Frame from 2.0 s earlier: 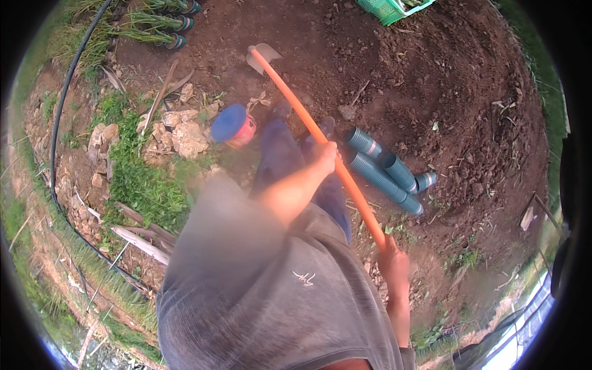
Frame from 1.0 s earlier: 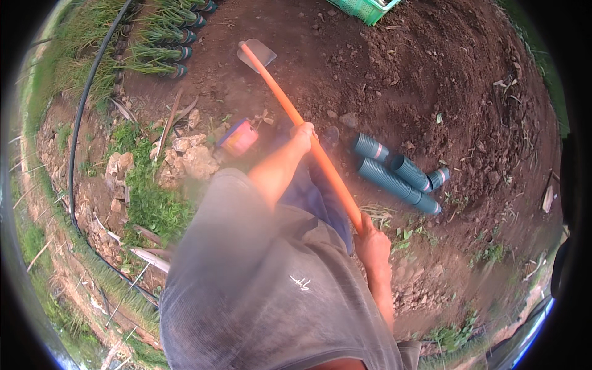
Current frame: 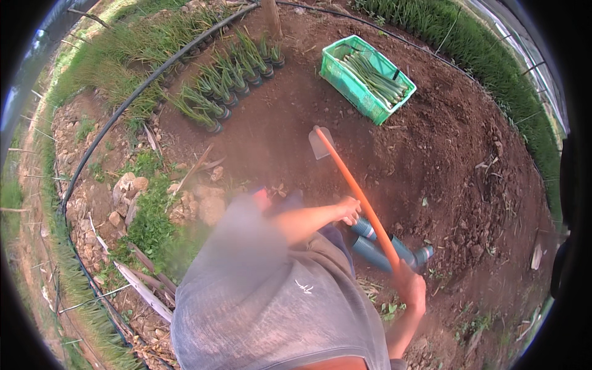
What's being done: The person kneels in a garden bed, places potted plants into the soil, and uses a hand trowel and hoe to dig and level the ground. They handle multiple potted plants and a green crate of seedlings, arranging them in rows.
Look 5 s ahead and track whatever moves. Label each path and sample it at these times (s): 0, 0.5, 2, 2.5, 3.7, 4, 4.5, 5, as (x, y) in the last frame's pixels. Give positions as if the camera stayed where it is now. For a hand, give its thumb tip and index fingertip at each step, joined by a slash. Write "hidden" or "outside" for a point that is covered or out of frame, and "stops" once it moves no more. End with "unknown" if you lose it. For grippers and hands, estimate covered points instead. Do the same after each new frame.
hoe with orange handle: (358, 194) (335, 200) (323, 209) (344, 224) (340, 230) (328, 236) (320, 227) (330, 234)
left hand: (357, 202)/(357, 211) (241, 210)/(237, 210) (225, 185)/(226, 188) (267, 153)/(267, 159) (276, 127)/(274, 133) (280, 125)/(277, 131) (265, 123)/(263, 127) (271, 127)/(269, 131)
right hand: (397, 282)/(406, 263) (388, 274)/(397, 261) (321, 251)/(321, 243) (317, 258)/(319, 253) (300, 246)/(305, 247) (289, 249)/(295, 248) (277, 251)/(288, 251) (297, 259)/(304, 258)

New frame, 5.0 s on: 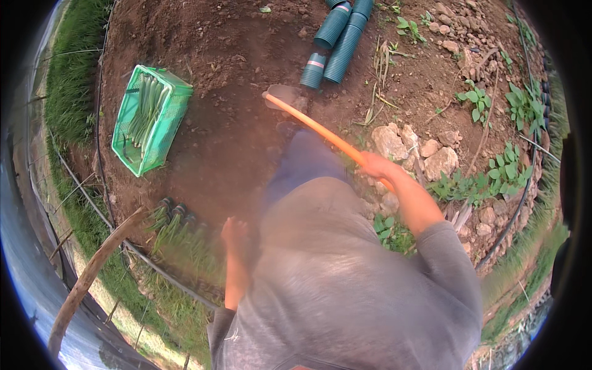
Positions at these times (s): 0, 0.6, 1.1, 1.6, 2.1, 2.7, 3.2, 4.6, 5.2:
hoe with orange handle: (328, 135) (395, 163) (332, 138) (288, 130) (275, 144) (294, 133) (310, 114) (224, 63) (213, 100)
left hand: (230, 219)/(235, 217) (243, 201)/(249, 199) (248, 220)/(254, 216) (295, 238)/(293, 237) (261, 235)/(268, 233) (271, 233)/(273, 232) (258, 218)/(263, 215) (221, 117)/(231, 115) (253, 114)/(251, 118)
right hand: (363, 173)/(361, 161) (434, 200)/(428, 184) (390, 166)/(382, 152) (340, 144)/(337, 134) (332, 158)/(330, 146) (339, 154)/(335, 147) (362, 161)/(357, 142) (316, 135)/(308, 102) (319, 205)/(329, 186)

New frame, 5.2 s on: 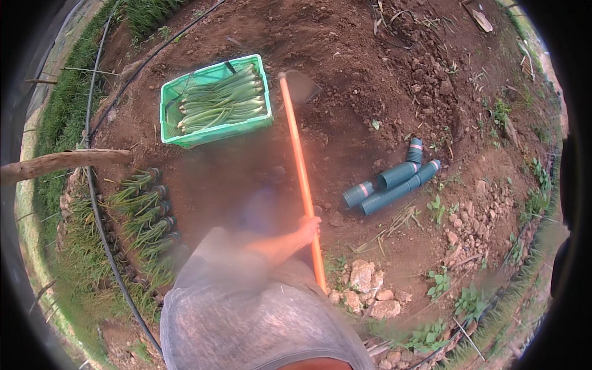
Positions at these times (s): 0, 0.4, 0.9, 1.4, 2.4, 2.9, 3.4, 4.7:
hoe with orange handle: (303, 176) (320, 122) (313, 187) (309, 122) (309, 198) (319, 166) (307, 198) (313, 196)
left hand: (322, 217)/(319, 218) (328, 136)/(326, 138) (325, 218)/(323, 219) (316, 129)/(314, 131) (324, 246)/(322, 247) (322, 172)/(322, 173) (321, 250)/(321, 251) (323, 236)/(322, 236)
right hand: (323, 310)/(334, 300) (322, 246)/(330, 238) (331, 310)/(336, 305) (310, 237)/(315, 233) (324, 328)/(329, 324) (318, 270)/(325, 265) (320, 327)/(326, 324) (317, 321)/(322, 318)

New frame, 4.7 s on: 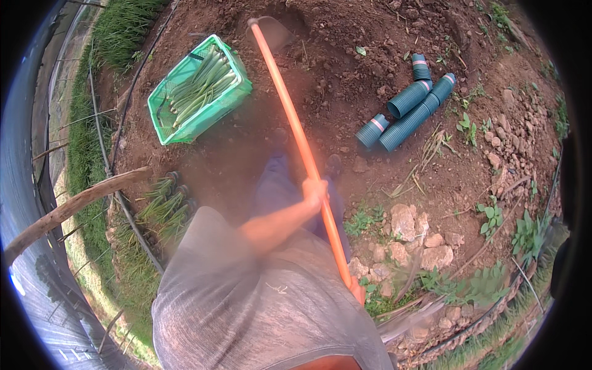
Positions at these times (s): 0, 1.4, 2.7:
hoe with orange handle: (302, 141) (317, 170) (369, 49)
left hand: (325, 182)/(324, 183) (341, 201)/(338, 202) (259, 219)/(264, 213)
right hand: (343, 284)/(349, 280) (365, 290)/(370, 286) (395, 141)/(401, 135)

